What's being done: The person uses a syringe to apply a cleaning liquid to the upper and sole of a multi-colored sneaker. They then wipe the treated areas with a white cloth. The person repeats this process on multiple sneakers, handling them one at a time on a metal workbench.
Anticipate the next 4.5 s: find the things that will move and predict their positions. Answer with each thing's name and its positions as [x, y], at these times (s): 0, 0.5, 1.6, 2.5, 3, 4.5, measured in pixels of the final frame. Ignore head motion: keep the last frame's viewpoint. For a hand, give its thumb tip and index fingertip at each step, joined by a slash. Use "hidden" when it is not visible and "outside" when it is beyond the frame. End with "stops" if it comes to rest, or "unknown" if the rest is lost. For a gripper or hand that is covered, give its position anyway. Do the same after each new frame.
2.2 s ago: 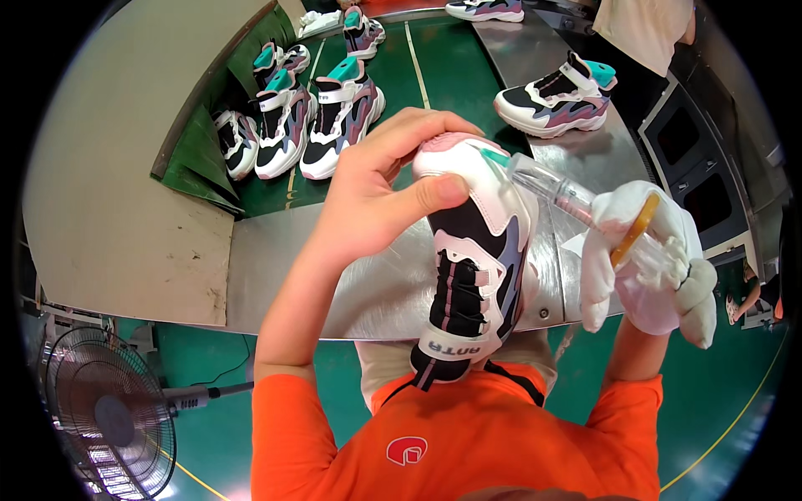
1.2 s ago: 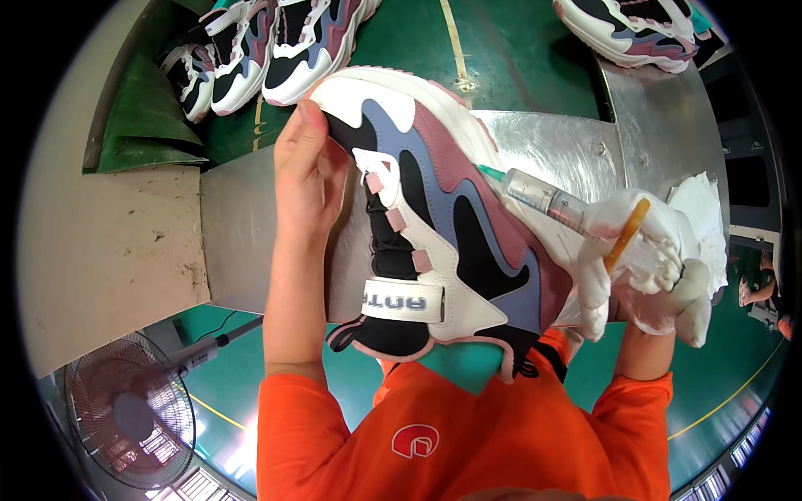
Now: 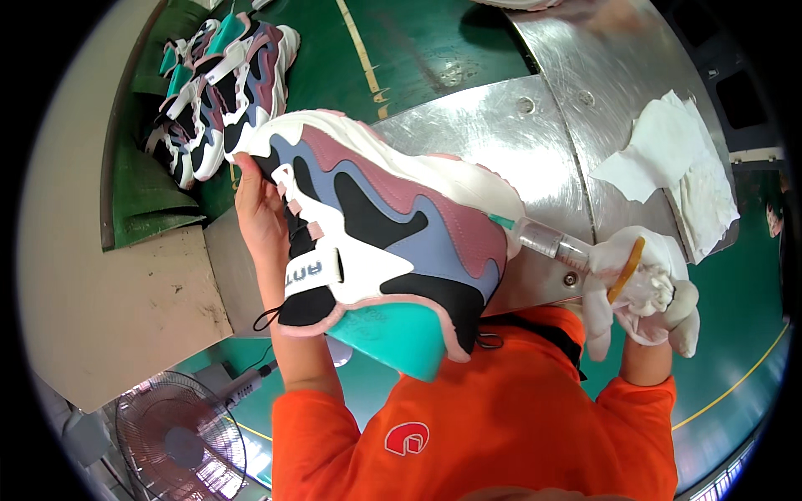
multi-colored sneaker with teal last: [382, 232] [364, 228] [377, 227] [404, 231] [430, 239] [422, 208]
clear syringe with green tip: [570, 252] [581, 243] [566, 228] [579, 233] [575, 245] [549, 144]
left hand: [238, 157]/[267, 144] [259, 169]/[278, 163] [310, 299]/[322, 280] [363, 338]/[387, 318] [418, 361]/[426, 337] [394, 240]/[325, 140]
right hand: [655, 309]/[611, 265] [644, 307]/[599, 258] [609, 371]/[593, 287] [591, 365]/[566, 239] [568, 371]/[567, 251] [534, 215]/[533, 147]

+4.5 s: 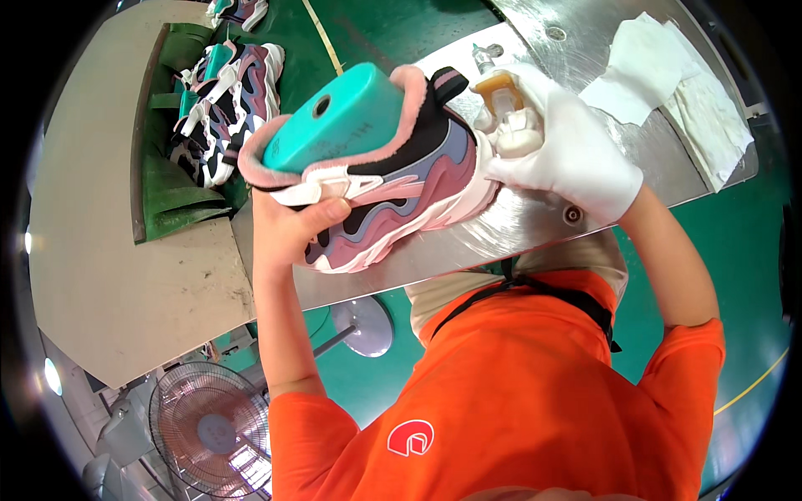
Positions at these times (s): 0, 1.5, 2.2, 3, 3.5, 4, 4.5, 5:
multi-colored sneaker with teal last: [373, 173] [381, 158] [383, 150] [389, 138] [390, 138] [397, 132] [329, 31] [325, 16]
clear syringe with green tip: [496, 85] [489, 72] [499, 76] [504, 71] [508, 77] [523, 58] [684, 127] [660, 140]
left hand: [347, 205]/[293, 130] [348, 171]/[341, 125] [350, 151]/[345, 113] [352, 128]/[351, 104] [360, 127]/[357, 104] [360, 126]/[361, 104] [307, 11]/[296, 13] outside
right hand: [496, 163]/[483, 93] [489, 134]/[472, 78] [491, 151]/[480, 79] [485, 132]/[486, 83] [484, 139]/[489, 84] [504, 116]/[507, 59] [618, 174]/[667, 127] [594, 192]/[638, 145]

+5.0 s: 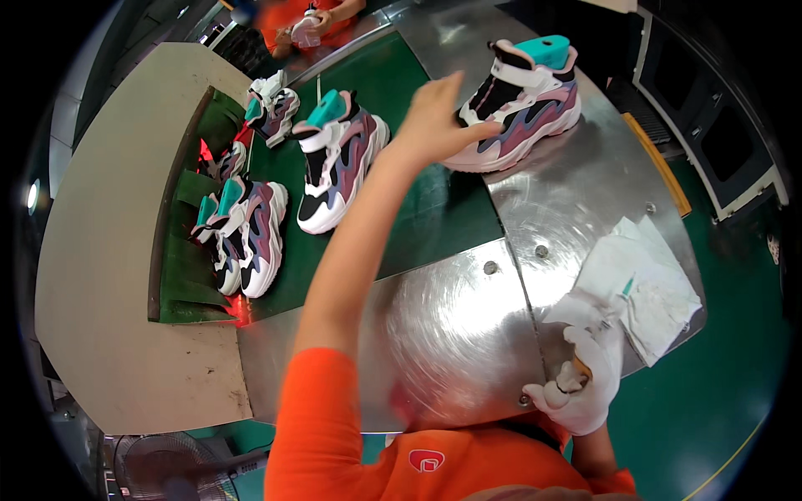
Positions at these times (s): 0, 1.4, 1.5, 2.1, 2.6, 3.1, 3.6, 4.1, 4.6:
multi-colored sneaker with teal last: [520, 110] [387, 392] [385, 390] [377, 391] [380, 392] [387, 391] [392, 392] [399, 392] [404, 389]
clear syringe with green tip: [599, 336] [398, 389] [377, 393] [347, 394] [362, 397] [382, 397] [430, 391] [473, 379] [501, 377]
left hand: [497, 132]/[461, 81] [365, 434]/[365, 429] [367, 434]/[366, 430] [368, 445]/[373, 433] [369, 446]/[372, 433] [371, 435]/[371, 430] [367, 429]/[368, 425] [360, 421]/[367, 416] [359, 418]/[363, 412]
right hand: [535, 380]/[576, 346] [443, 472]/[434, 380] [415, 470]/[409, 382] [345, 464]/[379, 388] [345, 467]/[397, 395] [389, 485]/[404, 392] [485, 494]/[453, 387] [551, 454]/[501, 366] [588, 440]/[527, 367]

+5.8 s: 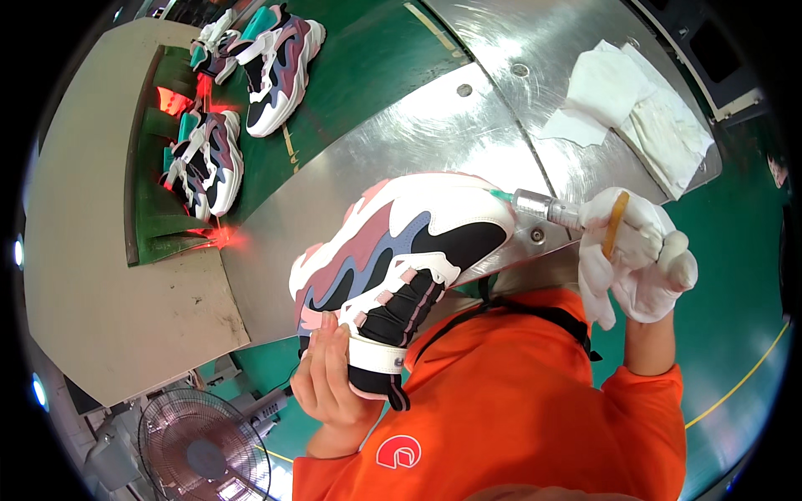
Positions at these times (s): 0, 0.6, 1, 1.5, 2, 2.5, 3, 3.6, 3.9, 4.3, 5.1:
multi-colored sneaker with teal last: [395, 269] [390, 270] [386, 270] [386, 230] [374, 204] [362, 196] [364, 203] [306, 251] [294, 294] [305, 299] [348, 290]
clear syringe with green tip: [561, 213] [572, 233] [565, 246] [536, 225] [522, 206] [521, 196] [629, 167] [631, 182] [506, 172] hidden [646, 137]
left hand: [368, 338]/[337, 326] [367, 339]/[342, 324] [363, 336]/[343, 318] [347, 293]/[309, 249] [322, 250]/[294, 196] [313, 243]/[288, 191] [319, 240]/[360, 128] [334, 215]/[345, 134] [240, 235]/[241, 140] [274, 240]/[257, 126] [305, 222]/[283, 94]
right hand: [696, 272]/[582, 218] [699, 311]/[597, 260] [660, 326]/[573, 240] [551, 368]/[538, 247] [523, 344]/[517, 239] [526, 338]/[520, 252] [581, 261]/[623, 175] [681, 262]/[643, 191] [738, 428]/[669, 240] unknown

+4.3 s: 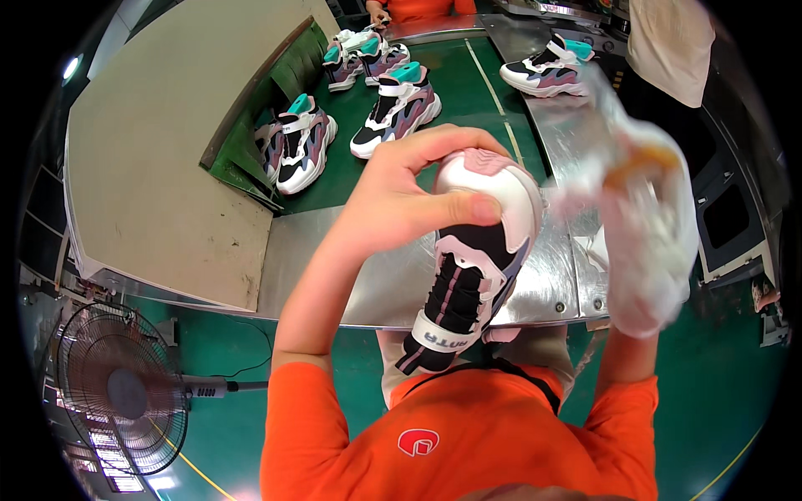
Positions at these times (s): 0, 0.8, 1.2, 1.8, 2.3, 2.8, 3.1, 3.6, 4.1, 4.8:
multi-colored sneaker with teal last: [476, 257] [508, 260] [513, 244] [507, 241] [503, 237] [494, 235] [482, 234] [496, 268] [494, 283] [490, 293]
clear syringe with green tip: [614, 119] [637, 262] [636, 215] [602, 187] [594, 185] [577, 189] [557, 194] [561, 227] [561, 261] [585, 311]
left hand: [499, 214]/[495, 159] [521, 215]/[517, 157] [518, 178]/[516, 137] [522, 175]/[524, 134] [517, 177]/[517, 132] [483, 162]/[482, 128] [450, 157]/[454, 132] [445, 179]/[454, 158] [432, 185]/[448, 168] [423, 182]/[439, 169]
right hand: [607, 265]/[601, 126] [623, 277]/[638, 249] [712, 311]/[649, 227] [708, 281]/[631, 195] [693, 250]/[633, 188] [665, 223]/[624, 187] [645, 236]/[609, 202] [607, 237]/[573, 221] [622, 284]/[585, 257] [655, 354]/[611, 314]

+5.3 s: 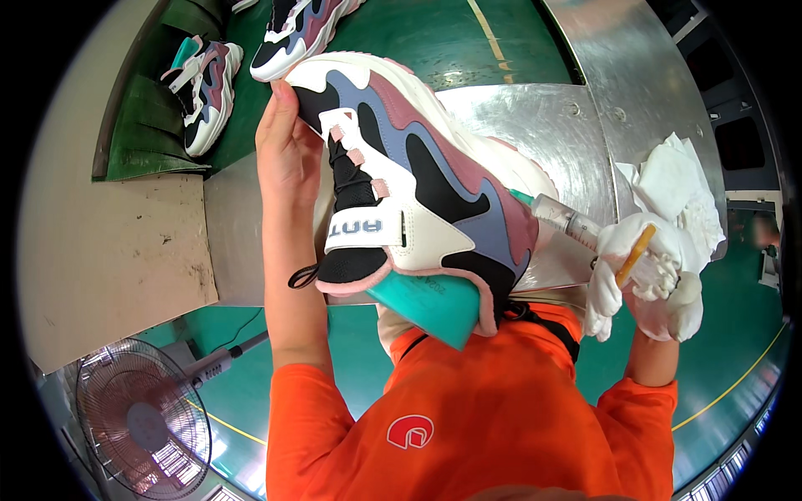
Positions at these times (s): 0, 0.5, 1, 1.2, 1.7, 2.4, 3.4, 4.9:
multi-colored sneaker with teal last: [411, 198] [403, 195] [407, 190] [417, 172] [391, 163] [389, 214] [424, 229] [436, 177]
clear syringe with green tip: [583, 230] [592, 221] [597, 222] [599, 213] [595, 204] [575, 205] [578, 213] [620, 205]
left hand: [279, 82]/[308, 66] [282, 83]/[314, 85] [296, 74]/[338, 101] [360, 128]/[351, 118] [309, 107]/[290, 91] [316, 277]/[330, 264] [398, 340]/[402, 321] [435, 202]/[374, 123]
right hand: [672, 337]/[597, 232] [672, 290]/[604, 235] [653, 293]/[603, 235] [670, 319]/[600, 225] [661, 311]/[600, 220] [609, 334]/[575, 220] [580, 308]/[574, 226] [577, 278]/[605, 216]

